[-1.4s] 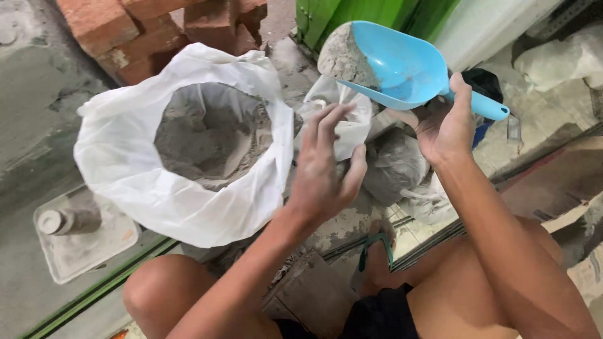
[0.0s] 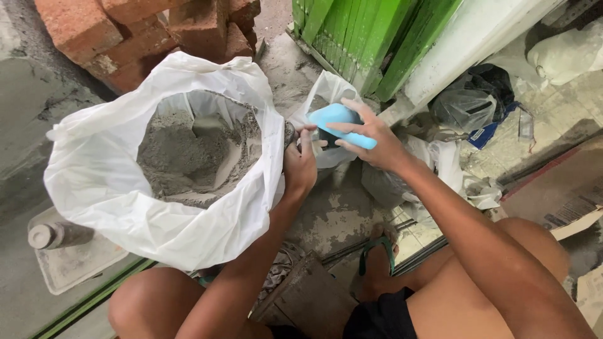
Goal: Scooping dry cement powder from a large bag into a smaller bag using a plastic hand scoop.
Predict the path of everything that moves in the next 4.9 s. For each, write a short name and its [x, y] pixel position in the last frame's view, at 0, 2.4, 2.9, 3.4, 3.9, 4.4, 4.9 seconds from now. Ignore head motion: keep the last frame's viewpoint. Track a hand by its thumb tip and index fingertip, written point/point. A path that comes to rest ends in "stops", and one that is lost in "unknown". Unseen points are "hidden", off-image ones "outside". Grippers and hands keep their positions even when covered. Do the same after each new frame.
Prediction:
blue plastic hand scoop: [337, 122] [220, 141] [215, 141] [239, 103] [386, 71] [359, 108] [330, 111]
small white plastic bag: [327, 122] [253, 173] [253, 173] [253, 173] [333, 127] [329, 123] [330, 122]
right hand: [338, 138]/[328, 122] [227, 161]/[214, 144] [213, 139]/[216, 118] [278, 90]/[269, 77] [438, 70]/[424, 59] [372, 101]/[374, 92] [332, 130]/[320, 116]

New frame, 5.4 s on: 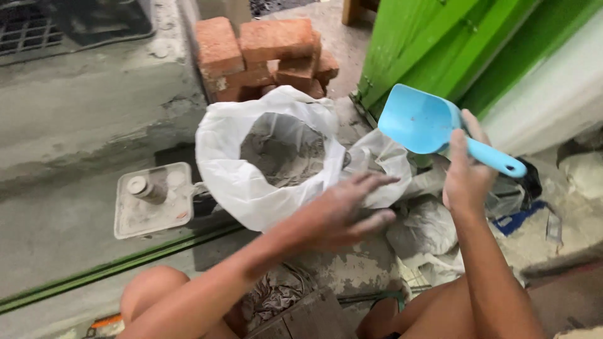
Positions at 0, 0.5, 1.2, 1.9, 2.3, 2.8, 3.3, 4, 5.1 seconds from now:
blue plastic hand scoop: [432, 124] [313, 148] [275, 159] [288, 154] [284, 160] [293, 147] [322, 131] [448, 148] [413, 148]
large white plastic bag of cement: [271, 155] [271, 155] [269, 166] [271, 167] [277, 173] [278, 172] [268, 164] [268, 153] [268, 153]
left hand: [394, 217]/[398, 179] [228, 125]/[201, 101] [216, 124]/[228, 127] [224, 144]/[231, 135] [236, 167]/[237, 165] [247, 154]/[251, 163] [211, 129]/[226, 128] [398, 204]/[388, 163] [379, 180]/[365, 153]
right hand: [459, 132]/[467, 114] [337, 154]/[322, 128] [282, 181]/[267, 170] [289, 168]/[278, 149] [293, 156]/[289, 143] [307, 139]/[303, 126] [361, 124]/[349, 117] [501, 155]/[477, 155] [413, 157]/[418, 139]

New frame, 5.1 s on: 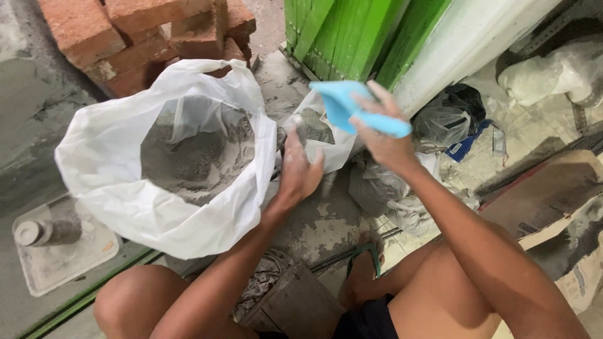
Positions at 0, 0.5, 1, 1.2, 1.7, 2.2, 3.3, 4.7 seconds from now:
blue plastic hand scoop: [351, 107] [293, 105] [220, 159] [218, 160] [205, 147] [235, 115] [386, 100] [366, 90]
large white plastic bag of cement: [171, 158] [171, 158] [186, 177] [186, 175] [180, 171] [153, 163] [163, 157] [163, 157]
small white plastic bag: [322, 130] [288, 147] [288, 147] [288, 147] [288, 147] [288, 147] [325, 128] [317, 133]
left hand: [324, 149]/[302, 121] [240, 188]/[244, 181] [131, 206]/[121, 194] [129, 215]/[132, 188] [104, 202]/[115, 156] [63, 178]/[49, 145] [319, 144]/[311, 124] [314, 160]/[298, 135]
right hand: [353, 117]/[353, 95] [334, 120]/[334, 77] [228, 180]/[207, 164] [223, 171]/[209, 155] [214, 132]/[212, 122] [276, 100]/[265, 90] [426, 97]/[417, 92] [386, 87]/[393, 62]

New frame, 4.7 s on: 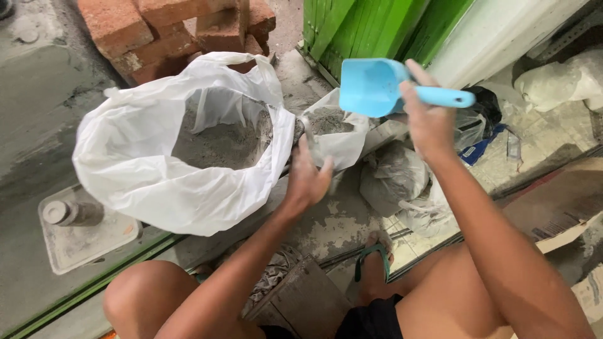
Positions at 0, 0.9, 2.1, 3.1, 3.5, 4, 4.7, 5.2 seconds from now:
blue plastic hand scoop: [384, 89] [245, 117] [240, 117] [377, 75] [395, 99] [379, 103] [345, 118] [364, 105]
large white plastic bag of cement: [188, 146] [206, 157] [211, 157] [194, 145] stops
left hand: [329, 156]/[314, 131] [152, 195]/[126, 154] [157, 153]/[175, 155] [295, 144]/[293, 108] [350, 151]/[310, 133] [333, 122]/[316, 118] [325, 141]/[323, 137] [315, 156]/[311, 148]
right hand: [404, 86]/[412, 62] [249, 140]/[235, 124] [263, 100]/[257, 95] [440, 81]/[421, 73] [439, 96]/[429, 91] [415, 93]/[407, 89] [353, 116]/[350, 105] [362, 120]/[355, 110]

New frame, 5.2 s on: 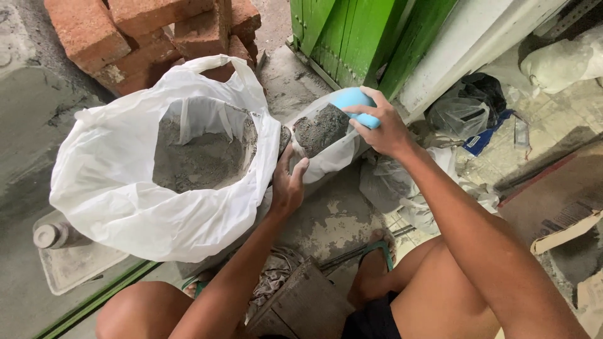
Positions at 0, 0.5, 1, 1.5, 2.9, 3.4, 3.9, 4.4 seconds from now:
blue plastic hand scoop: [354, 104] [357, 85] [241, 134] [216, 166] [266, 84] [378, 84] [348, 113] [343, 110]
large white plastic bag of cement: [170, 162] [170, 162] [170, 162] [173, 179] [172, 164] stops
small white plastic bag: [322, 137] [321, 142] [300, 157] [300, 157] [300, 157] [300, 157] [326, 138] [320, 135]
left hand: [306, 160]/[301, 152] [316, 169]/[301, 149] [96, 183]/outside [106, 224]/[112, 174] [40, 184]/outside [344, 204]/[322, 160] [321, 150]/[305, 141] [321, 156]/[305, 147]
right hand: [353, 119]/[346, 109] [374, 85]/[373, 67] [275, 148]/[264, 116] [221, 186]/[208, 179] [327, 73]/[312, 67] [439, 73]/[421, 71] [364, 101]/[365, 93] [343, 123]/[339, 108]

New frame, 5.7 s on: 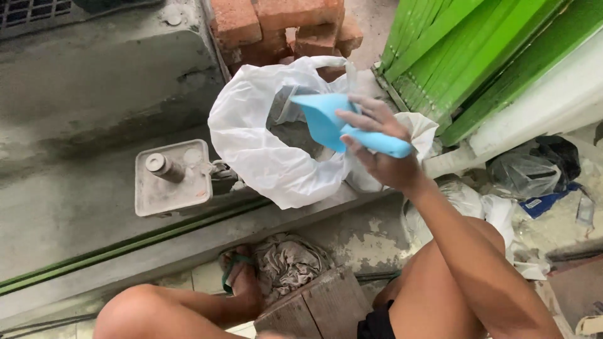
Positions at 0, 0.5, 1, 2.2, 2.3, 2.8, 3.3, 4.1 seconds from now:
blue plastic hand scoop: [334, 122] [310, 133] [301, 131] [308, 123] [311, 118] [353, 92] [474, 101] [417, 144]
large white plastic bag of cement: [280, 132] [280, 132] [280, 132] [292, 137] [284, 138] [280, 132] [284, 127] [284, 127]
small white plastic bag: [410, 141] [410, 141] [410, 141] [410, 141] [410, 141] [410, 141] [410, 141] [395, 147]
right hand: [341, 137]/[337, 113] [315, 137]/[309, 127] [306, 131]/[300, 123] [332, 112]/[323, 106] [342, 105]/[331, 100] [413, 91]/[394, 85] [548, 115]/[521, 106] [417, 148]/[417, 136]

